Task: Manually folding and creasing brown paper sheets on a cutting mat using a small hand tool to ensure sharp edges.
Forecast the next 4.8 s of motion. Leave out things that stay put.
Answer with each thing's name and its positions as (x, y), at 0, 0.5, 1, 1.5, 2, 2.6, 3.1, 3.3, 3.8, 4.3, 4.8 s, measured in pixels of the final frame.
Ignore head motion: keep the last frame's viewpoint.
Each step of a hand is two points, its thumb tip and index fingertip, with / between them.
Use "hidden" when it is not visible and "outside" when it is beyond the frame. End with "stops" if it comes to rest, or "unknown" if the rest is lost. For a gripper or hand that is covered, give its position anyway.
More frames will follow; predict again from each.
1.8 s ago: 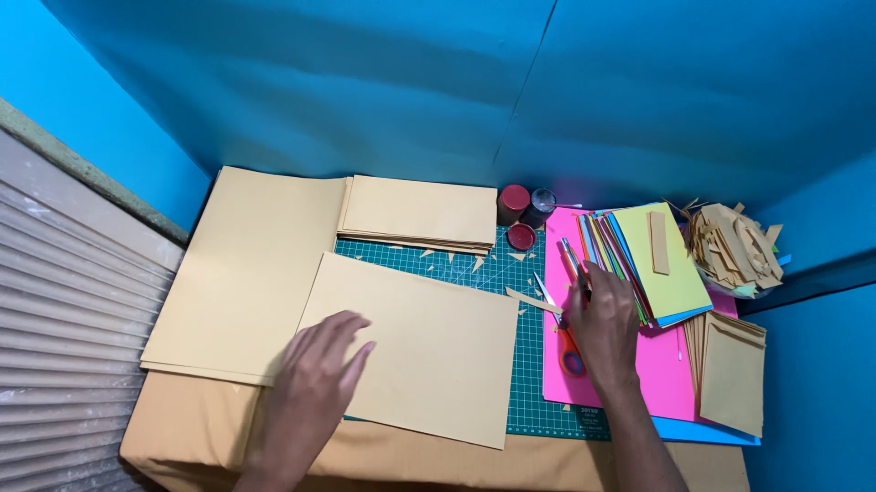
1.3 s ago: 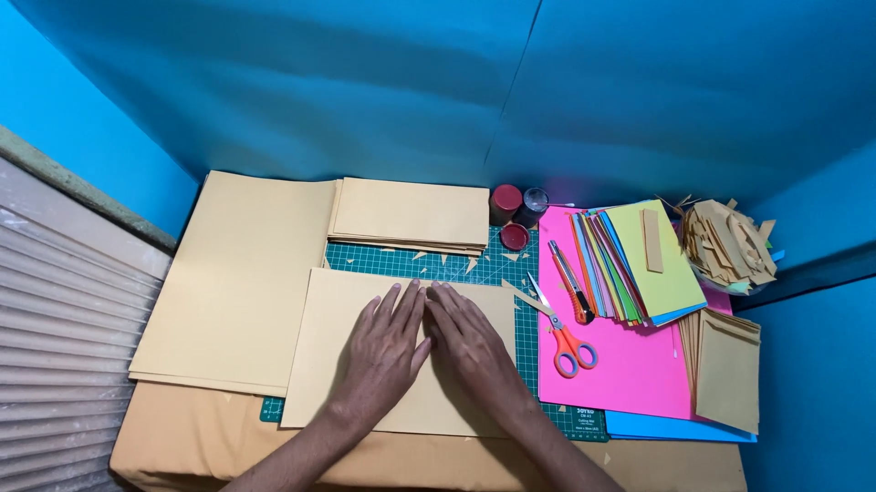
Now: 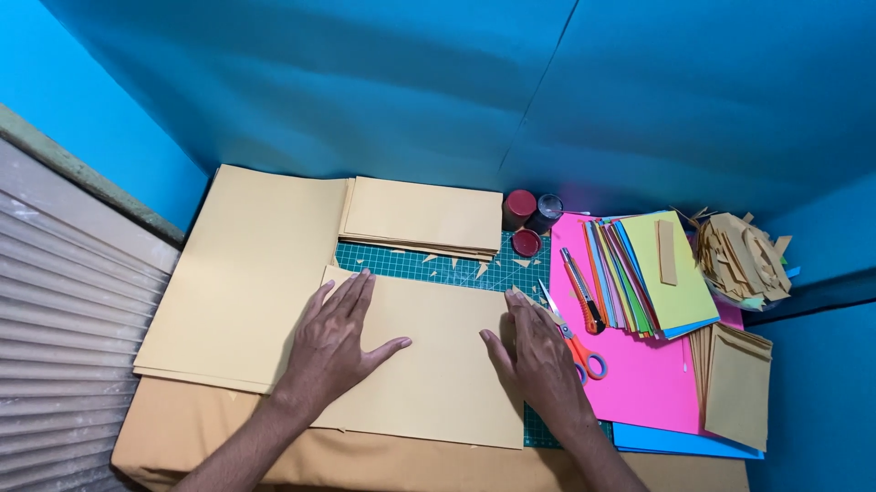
folded brown paper sheet: (416, 358) (417, 355) (414, 355) (414, 356) (399, 348) (375, 352) (368, 346) stops
orange utility knife: (583, 292) (583, 292) (583, 292) (575, 275) (579, 278) (541, 274) (539, 265) (543, 261) (547, 262) (550, 258) (560, 263)
left hand: (407, 343)/(364, 272) (409, 343)/(362, 272) (409, 340)/(382, 274) (403, 337)/(395, 277) (377, 278)/(382, 276) (365, 275)/(365, 280) (449, 307)/(442, 279) (454, 316)/(445, 280) stops
right hand: (484, 337)/(508, 294) (491, 339)/(503, 296) (511, 333)/(519, 297) (561, 302)/(566, 289) (581, 288)/(575, 271) (539, 288)/(533, 262) (539, 292)/(533, 265) (542, 287)/(528, 262) (559, 280)/(537, 265) (554, 284)/(540, 263) (564, 282)/(550, 286)

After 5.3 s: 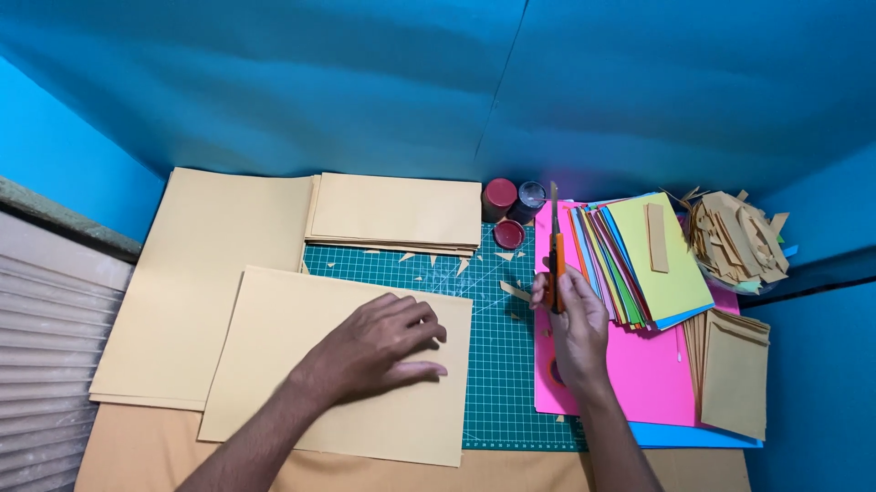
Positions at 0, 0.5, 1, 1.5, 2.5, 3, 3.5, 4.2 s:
orange utility knife: (557, 257) (538, 272) (533, 276) (545, 290) (511, 323) (500, 307) stops
left hand: (447, 379)/(433, 349) (434, 466)/(459, 388) (427, 458)/(450, 380) (412, 420)/(422, 401) (375, 372)/(361, 377) (415, 374)/(415, 339) (458, 363)/(458, 302) (459, 366)/(462, 308)
right hand: (565, 276)/(544, 260) (542, 288)/(533, 266) (538, 289)/(528, 268) (547, 302)/(539, 274) (521, 338)/(509, 310) (516, 321)/(501, 295) (514, 317)/(494, 291) (512, 317)/(494, 290)

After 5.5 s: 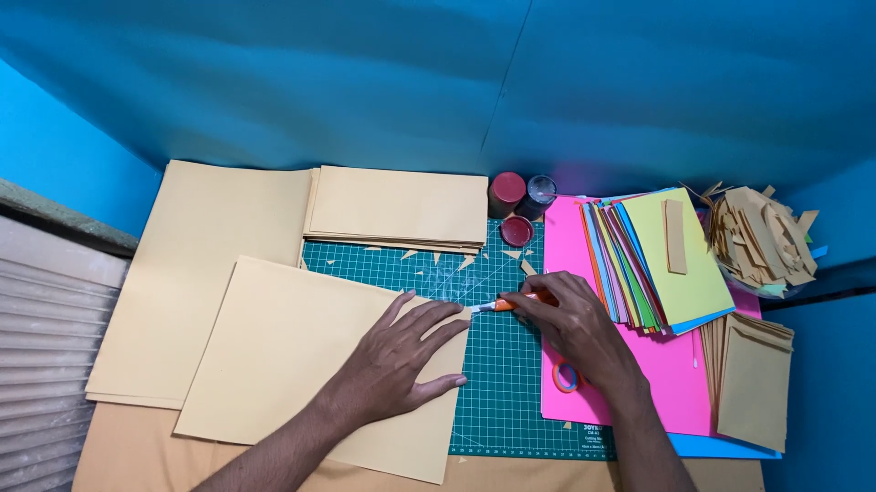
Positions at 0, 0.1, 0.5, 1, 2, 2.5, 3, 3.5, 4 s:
left hand: (466, 382)/(470, 322) (466, 381)/(470, 322) (469, 392)/(470, 324) (470, 393)/(469, 322) (475, 400)/(479, 337) (458, 363)/(452, 354) (466, 376)/(469, 335) (465, 377)/(470, 334) (468, 387)/(466, 333)

